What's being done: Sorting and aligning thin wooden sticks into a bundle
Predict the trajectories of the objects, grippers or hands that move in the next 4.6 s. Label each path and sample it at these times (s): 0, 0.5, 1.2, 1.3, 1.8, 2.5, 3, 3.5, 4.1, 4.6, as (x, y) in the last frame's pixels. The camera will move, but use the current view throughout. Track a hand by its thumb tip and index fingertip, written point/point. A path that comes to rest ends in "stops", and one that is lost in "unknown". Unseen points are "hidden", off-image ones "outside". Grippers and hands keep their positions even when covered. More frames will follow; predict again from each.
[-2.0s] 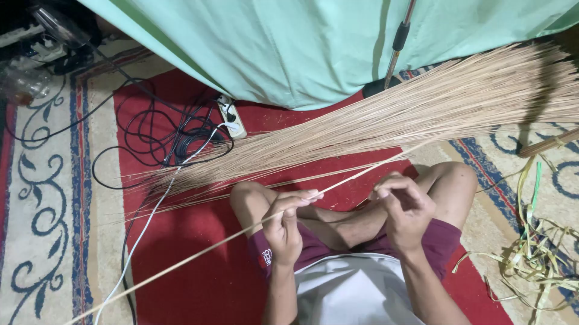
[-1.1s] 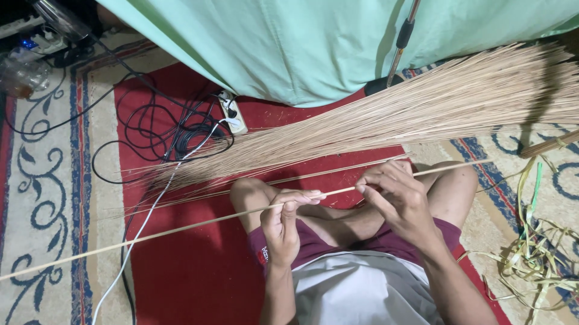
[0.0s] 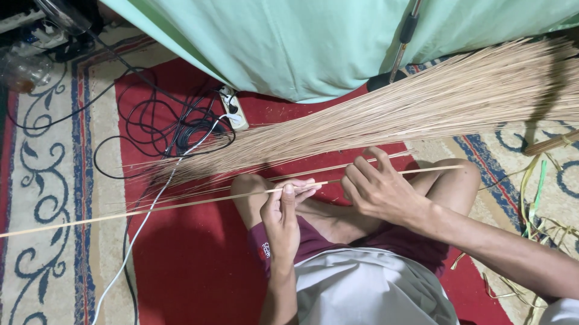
long thin wooden stick: (237, 196) (250, 196) (258, 192) (258, 192) (259, 196) (229, 192) (214, 191) (229, 185) (230, 187) (235, 184)
left hand: (287, 186)/(306, 186) (284, 190)/(304, 190) (273, 188)/(294, 186) (286, 188)/(304, 184) (310, 181)/(322, 180) (262, 174)/(275, 174) (239, 172)/(253, 170) (259, 168)/(269, 165) (262, 171)/(272, 168) (276, 170)/(285, 167)
right hand: (348, 181)/(357, 185) (346, 181)/(362, 183) (375, 173)/(379, 173) (372, 174)/(376, 174) (382, 161)/(385, 166) (443, 137)/(442, 141) (463, 142)/(459, 141) (366, 174)/(360, 154) (370, 147)/(364, 153) (353, 178)/(355, 174)

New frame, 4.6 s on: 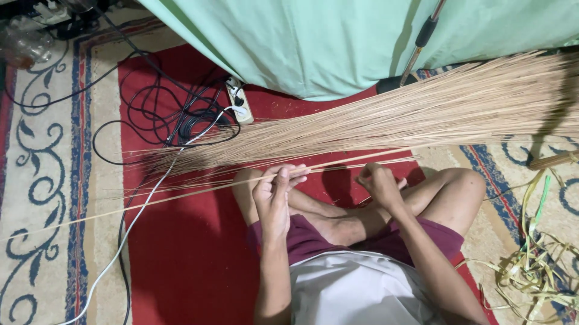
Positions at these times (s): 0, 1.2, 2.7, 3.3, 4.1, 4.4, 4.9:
long thin wooden stick: (242, 181) (269, 194) (267, 201) (258, 201) (253, 204) (254, 200) (250, 204)
left hand: (285, 170)/(294, 167) (329, 183)/(339, 182) (325, 185)/(336, 184) (330, 183)/(340, 184) stops
right hand: (358, 182)/(361, 178) (349, 185)/(352, 179) (356, 202)/(359, 198) (355, 188)/(358, 184) (363, 185)/(366, 181) (362, 195)/(365, 188) (357, 192)/(361, 190)

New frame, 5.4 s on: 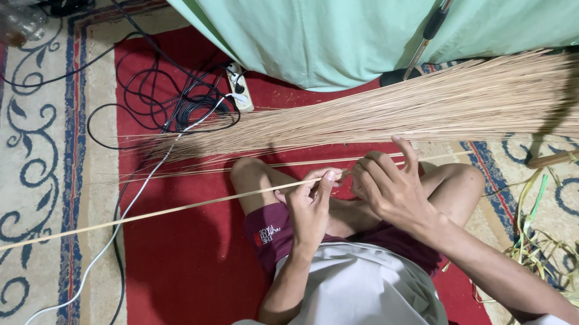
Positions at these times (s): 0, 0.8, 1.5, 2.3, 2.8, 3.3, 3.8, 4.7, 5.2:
long thin wooden stick: (244, 194) (253, 186) (254, 187) (252, 181) (262, 178) stops
left hand: (331, 172)/(341, 171) (329, 172)/(340, 173) (331, 173)/(341, 175) (334, 176)/(344, 179) (330, 175)/(340, 178) (332, 180)/(344, 183) (336, 181)/(347, 183) stops
right hand: (357, 172)/(358, 171) (363, 173)/(368, 172) (358, 180)/(363, 177) (353, 186)/(358, 180) (364, 189)/(365, 180) (366, 186)/(362, 190) (363, 188)/(358, 188) (359, 192)/(357, 189) (363, 189)/(360, 188)

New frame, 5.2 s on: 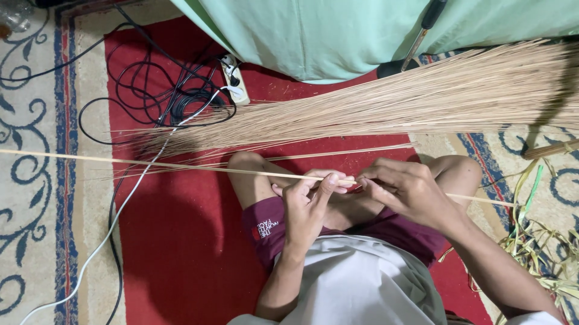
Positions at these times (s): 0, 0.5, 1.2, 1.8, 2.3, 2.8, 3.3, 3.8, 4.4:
long thin wooden stick: (258, 173) (257, 175) (255, 182) (256, 186) (259, 182) (263, 175) (265, 181) (258, 199) (259, 189)
left hand: (335, 173)/(345, 175) (334, 174)/(344, 176) (336, 175)/(346, 177) (337, 179)/(347, 181) (335, 176)/(346, 178) (311, 163)/(323, 162) (336, 171)/(333, 169) (340, 179)/(340, 183) (335, 179)/(329, 184)
right hand: (361, 181)/(357, 180) (362, 180)/(358, 180) (371, 172)/(368, 178) (360, 186)/(356, 190) (366, 183)/(362, 182) (345, 191)/(349, 161) (373, 160)/(361, 166) (375, 158)/(364, 167) (399, 154)/(375, 167)

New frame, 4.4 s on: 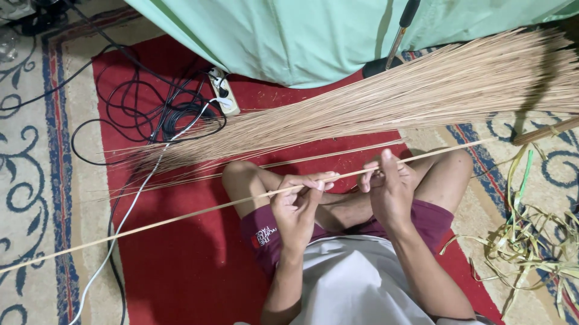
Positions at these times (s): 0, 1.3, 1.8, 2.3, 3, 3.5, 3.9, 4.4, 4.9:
long thin wooden stick: (252, 199) (234, 197) (233, 189) (233, 188) (221, 180) (210, 187) (204, 192) (237, 180) (223, 177)
left hand: (324, 182)/(319, 187) (323, 175)/(329, 173) (323, 173)/(326, 171) (311, 173)/(319, 170) (302, 173)/(306, 171) (319, 174)/(315, 168) (335, 174)/(331, 171) (299, 165)/(316, 163) (299, 166)/(315, 166)
right hand: (387, 152)/(364, 166) (357, 168)/(351, 168) (361, 169)/(354, 165) (380, 162)/(368, 161) (371, 172)/(366, 174) (383, 166)/(374, 167) (372, 164)/(365, 180) (383, 157)/(382, 144) (356, 174)/(357, 171)

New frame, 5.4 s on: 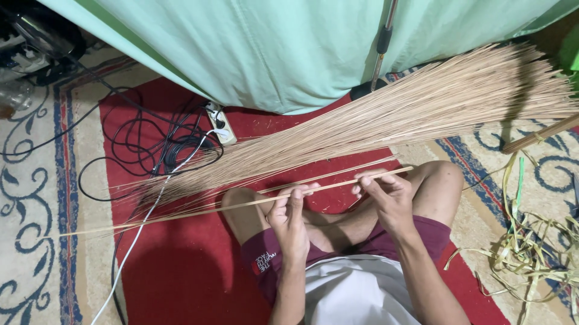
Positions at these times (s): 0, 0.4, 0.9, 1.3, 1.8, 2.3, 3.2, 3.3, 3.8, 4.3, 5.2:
long thin wooden stick: (231, 207) (223, 214) (217, 209) (212, 208) (213, 212) (208, 223) (215, 225) (217, 223) (219, 221) (219, 217) (220, 223)
left hand: (299, 189)/(309, 186) (314, 192)/(322, 189) (315, 188)/(323, 185) (324, 188)/(317, 182) (320, 191)/(310, 190) (319, 192)/(309, 194) (297, 194)/(309, 192) (298, 194)/(309, 193) (297, 195)/(308, 194) (293, 195)/(301, 196) (303, 193)/(312, 192)
right hand: (362, 179)/(357, 177) (362, 178)/(355, 180) (356, 185)/(355, 188) (354, 182)/(349, 194) (346, 195)/(342, 195) (346, 194)/(343, 191) (349, 187)/(345, 188) (351, 189)/(348, 191) (336, 218)/(332, 224) (344, 218)/(336, 198) (337, 214)/(337, 222)

